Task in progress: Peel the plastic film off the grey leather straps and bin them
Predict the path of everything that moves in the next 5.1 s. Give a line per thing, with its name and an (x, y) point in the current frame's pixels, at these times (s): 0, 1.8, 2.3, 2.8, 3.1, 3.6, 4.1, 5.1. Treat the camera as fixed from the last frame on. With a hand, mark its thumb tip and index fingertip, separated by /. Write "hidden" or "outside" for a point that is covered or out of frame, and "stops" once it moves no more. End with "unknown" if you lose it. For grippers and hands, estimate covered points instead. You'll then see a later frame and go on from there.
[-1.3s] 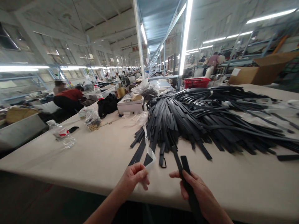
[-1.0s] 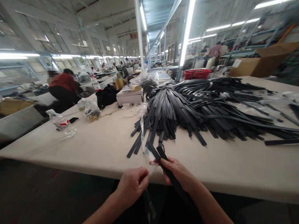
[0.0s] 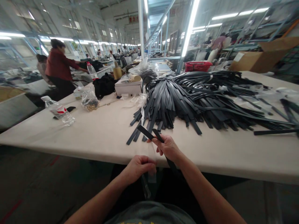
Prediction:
dark grey leather straps: (164, 149) (169, 168) (169, 171) (144, 168) (63, 180) (114, 190) (108, 183) (113, 182)
clear plastic film strip: (151, 156) (148, 134) (149, 134) (114, 137) outside (86, 192) (84, 186) (94, 180)
left hand: (156, 166)/(157, 166) (170, 168)/(175, 171) (174, 177)/(180, 180) (142, 170)/(149, 165) (34, 189)/(37, 181) (90, 189)/(94, 187) (99, 183)/(103, 180) (99, 179)/(102, 175)

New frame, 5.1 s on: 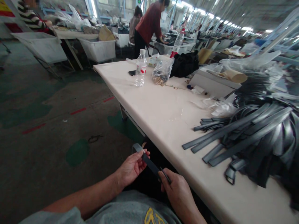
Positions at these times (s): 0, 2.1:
dark grey leather straps: (154, 169) outside
clear plastic film strip: (138, 149) outside
left hand: (143, 152)/(145, 151) outside

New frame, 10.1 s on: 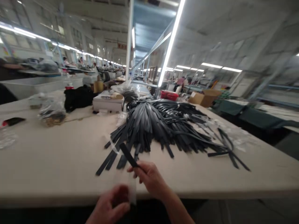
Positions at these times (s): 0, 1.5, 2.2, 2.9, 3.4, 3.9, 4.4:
dark grey leather straps: (133, 163) (124, 188) (99, 217) (96, 211) (84, 215) (71, 220) outside
clear plastic film strip: (131, 184) hidden (74, 204) (61, 208) (55, 214) (49, 221) outside
right hand: (131, 170)/(125, 175) (123, 189)/(126, 209) outside (100, 220)/(98, 216) (142, 175)/(139, 161) outside/(71, 215) outside/(68, 206)

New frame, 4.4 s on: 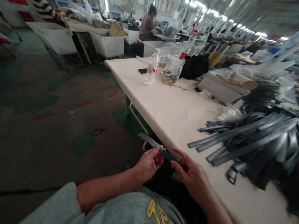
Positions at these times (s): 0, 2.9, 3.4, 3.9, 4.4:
dark grey leather straps: (167, 156) (207, 202) outside outside hidden
clear plastic film strip: (149, 141) (175, 166) outside outside hidden
left hand: (158, 147)/(161, 148) (191, 157)/(188, 151) unknown
right hand: (174, 161)/(173, 149) outside outside unknown

